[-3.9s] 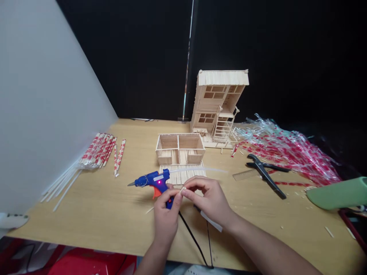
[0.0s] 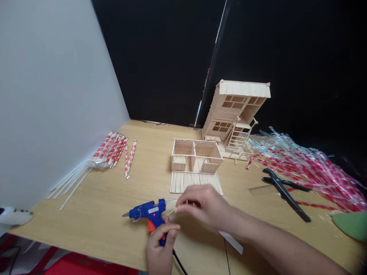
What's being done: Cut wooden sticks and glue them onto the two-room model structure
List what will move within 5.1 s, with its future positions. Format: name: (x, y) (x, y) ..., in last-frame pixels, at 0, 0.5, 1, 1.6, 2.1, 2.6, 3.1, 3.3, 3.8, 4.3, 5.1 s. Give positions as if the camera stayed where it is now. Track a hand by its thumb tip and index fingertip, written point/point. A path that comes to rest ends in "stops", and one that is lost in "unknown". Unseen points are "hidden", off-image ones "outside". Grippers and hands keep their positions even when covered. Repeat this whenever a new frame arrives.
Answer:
blue hot glue gun: (152, 212) (158, 210) stops
short wooden stick piece: (173, 213) (175, 143) (173, 144) (174, 143) stops
right hand: (178, 204)/(176, 208) (176, 142)/(175, 144) (175, 142)/(174, 144) (175, 141)/(173, 144) (178, 138)/(178, 134) (192, 144)/(192, 143) (194, 143)/(193, 144) stops

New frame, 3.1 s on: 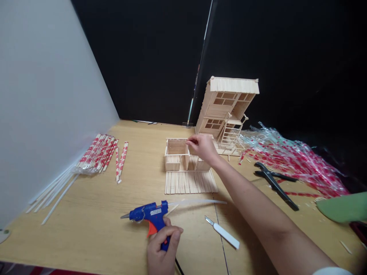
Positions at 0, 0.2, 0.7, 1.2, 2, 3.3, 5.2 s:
blue hot glue gun: (153, 213) (153, 212) (154, 212) (154, 213) (154, 212) (154, 212) (161, 215)
left hand: (178, 229)/(180, 234) (177, 229)/(180, 234) (177, 229)/(179, 233) (177, 229)/(179, 233) (178, 229)/(180, 233) (178, 228)/(180, 233) (185, 242)/(187, 246)
right hand: (187, 142)/(186, 143) (188, 142)/(186, 143) (188, 142)/(186, 144) (188, 142)/(186, 144) (188, 142)/(186, 145) (188, 142)/(186, 144) (215, 238)/(211, 239)

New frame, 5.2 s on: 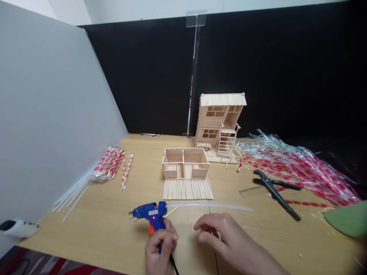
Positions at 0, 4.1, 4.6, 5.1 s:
blue hot glue gun: (153, 213) (236, 225) stops
red-and-white chopstick packet: (124, 170) (124, 170) (124, 175) (165, 192)
left hand: (169, 235)/(174, 243) (184, 207)/(180, 222) (125, 184)/(122, 187) (155, 221)/(157, 224)
right hand: (197, 234)/(194, 236) (285, 160)/(284, 163) unknown

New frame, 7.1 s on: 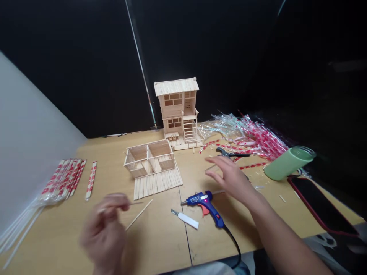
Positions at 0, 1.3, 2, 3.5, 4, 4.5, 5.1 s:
long wooden stick: (133, 203) (145, 147) (145, 146) (145, 146) (146, 146) (146, 146) (149, 145)
left hand: (107, 208)/(119, 209) (118, 155)/(120, 156) (123, 153)/(123, 154) (123, 153)/(123, 154) (123, 154)/(124, 154) (123, 154)/(123, 154) (132, 149)/(134, 149)
right hand: (208, 171)/(206, 160) (169, 145)/(170, 148) (166, 142)/(167, 145) stops

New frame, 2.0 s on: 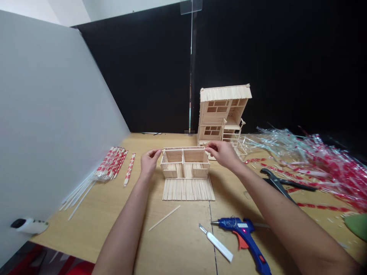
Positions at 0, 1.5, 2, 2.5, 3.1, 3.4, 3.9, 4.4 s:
long wooden stick: (183, 148) (183, 148) (184, 148) (184, 148) (187, 148) (190, 147) (201, 148) (238, 169)
left hand: (163, 150)/(162, 151) (163, 150)/(162, 151) (162, 151)/(162, 151) (162, 151)/(162, 151) (171, 149)/(172, 148) (179, 150)/(179, 150) (183, 152)/(182, 153) (222, 175)/(218, 176)
right hand: (206, 148)/(206, 152) (206, 149)/(206, 152) (206, 149)/(206, 152) (205, 149)/(206, 152) (205, 149)/(205, 151) (205, 148)/(205, 151) (218, 150)/(217, 147) (287, 211)/(285, 177)

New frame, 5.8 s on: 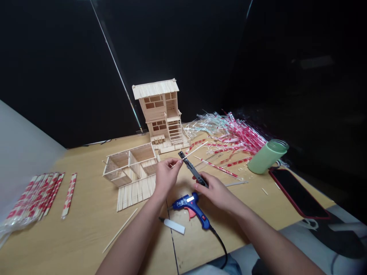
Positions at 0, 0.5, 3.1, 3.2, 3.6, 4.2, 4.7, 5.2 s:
black cutting pliers: (194, 171) (192, 171) (211, 165) stops
left hand: (183, 160)/(184, 163) (182, 160)/(183, 164) (118, 156)/(124, 158) (118, 156)/(123, 158) (118, 157)/(124, 157) stops
right hand: (193, 184)/(193, 181) (191, 181)/(193, 182) (206, 168)/(212, 176) (205, 169)/(212, 176) unknown

